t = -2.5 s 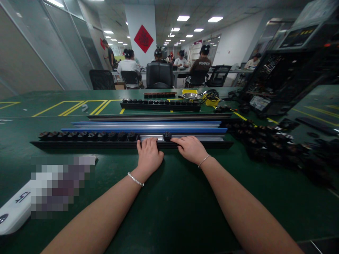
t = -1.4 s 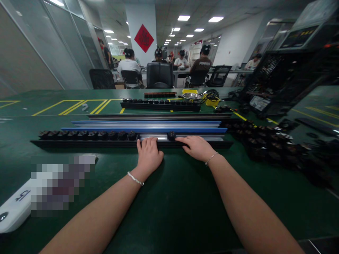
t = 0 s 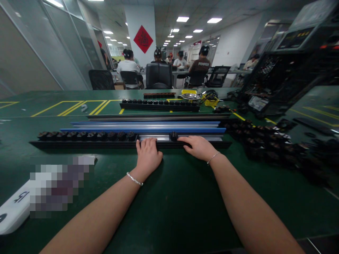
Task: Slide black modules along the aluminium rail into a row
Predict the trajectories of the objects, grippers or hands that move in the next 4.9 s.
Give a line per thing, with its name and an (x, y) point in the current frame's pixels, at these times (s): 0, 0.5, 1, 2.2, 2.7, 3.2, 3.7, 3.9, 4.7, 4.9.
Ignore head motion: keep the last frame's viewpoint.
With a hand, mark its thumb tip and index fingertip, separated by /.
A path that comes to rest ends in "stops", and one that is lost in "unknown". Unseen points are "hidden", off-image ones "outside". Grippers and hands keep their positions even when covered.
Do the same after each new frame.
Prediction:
black socket module: (174, 136) (176, 137) (178, 136) (183, 137) (184, 137) (187, 137) stops
right hand: (185, 146)/(177, 139) (185, 145)/(179, 139) (183, 142)/(181, 141) (181, 137)/(182, 136) (182, 137)/(184, 137) (185, 137)/(186, 137) stops

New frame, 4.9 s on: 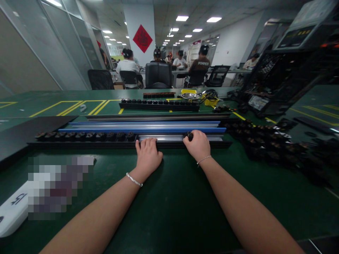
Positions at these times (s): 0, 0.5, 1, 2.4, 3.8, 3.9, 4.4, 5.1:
black socket module: (189, 136) (190, 136) (191, 136) (196, 135) (199, 135) (199, 135) (201, 135) (203, 134)
right hand: (187, 137)/(189, 136) (187, 136)/(189, 133) (189, 137)/(190, 133) (194, 136)/(195, 130) (198, 136)/(197, 131) (198, 136)/(197, 131) (199, 136)/(199, 132) (201, 136)/(202, 131)

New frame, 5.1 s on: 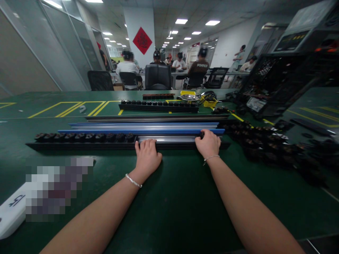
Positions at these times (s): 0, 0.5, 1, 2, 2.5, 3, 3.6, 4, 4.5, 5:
black socket module: (202, 135) (204, 135) (205, 135) (210, 134) (211, 134) (213, 134) (214, 134) (216, 134) stops
right hand: (200, 138)/(201, 132) (202, 137)/(202, 132) (204, 138)/(204, 132) (208, 138)/(208, 132) (210, 138)/(210, 132) (212, 138)/(211, 132) (214, 138)/(213, 132) (215, 138)/(215, 132) stops

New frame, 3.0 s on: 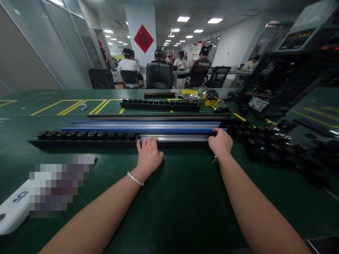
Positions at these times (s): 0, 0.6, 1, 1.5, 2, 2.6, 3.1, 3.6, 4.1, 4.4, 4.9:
black socket module: (215, 133) (216, 134) (218, 134) (218, 134) (219, 133) (221, 134) (223, 134) (225, 134) (227, 134) stops
right hand: (214, 137)/(213, 131) (216, 137)/(215, 131) (217, 137)/(217, 131) (217, 137)/(217, 131) (218, 138)/(218, 131) (220, 139)/(220, 131) (221, 138)/(223, 130) (223, 138)/(225, 131) (224, 139)/(226, 131) (225, 139)/(228, 131) (226, 139)/(229, 131)

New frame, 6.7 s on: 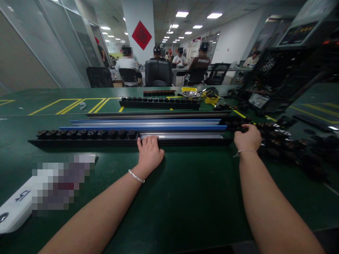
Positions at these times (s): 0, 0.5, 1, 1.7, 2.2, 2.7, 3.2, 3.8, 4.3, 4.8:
black socket module: (243, 129) (267, 143) (296, 159) hidden hidden hidden hidden hidden hidden hidden
black socket module: (132, 134) (132, 134) (132, 134) (132, 134) hidden hidden hidden (136, 134) (138, 134) (139, 134)
left hand: (159, 149)/(158, 138) (159, 149)/(159, 138) (160, 149)/(158, 137) (154, 140)/(148, 130) (148, 138)/(142, 130) (149, 138)/(142, 130) (148, 138)/(140, 132) (149, 138)/(142, 131) (149, 139)/(144, 133) (150, 139)/(146, 132)

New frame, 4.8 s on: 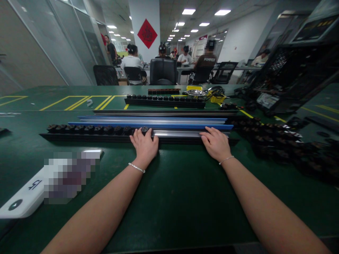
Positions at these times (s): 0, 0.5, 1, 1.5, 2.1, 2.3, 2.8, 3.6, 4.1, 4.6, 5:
black socket module: (144, 131) (145, 131) (147, 131) (148, 131) (150, 130) (150, 131) (150, 130) (152, 130) (154, 130) (155, 130) (158, 131)
left hand: (155, 136)/(150, 130) (155, 136)/(150, 129) (156, 136)/(153, 129) (157, 136)/(153, 129) (158, 136)/(155, 129) (159, 136)/(156, 129) (158, 136)/(156, 129) (161, 137)/(158, 129) (163, 138)/(159, 129) (164, 139)/(161, 129) (166, 140)/(163, 130)

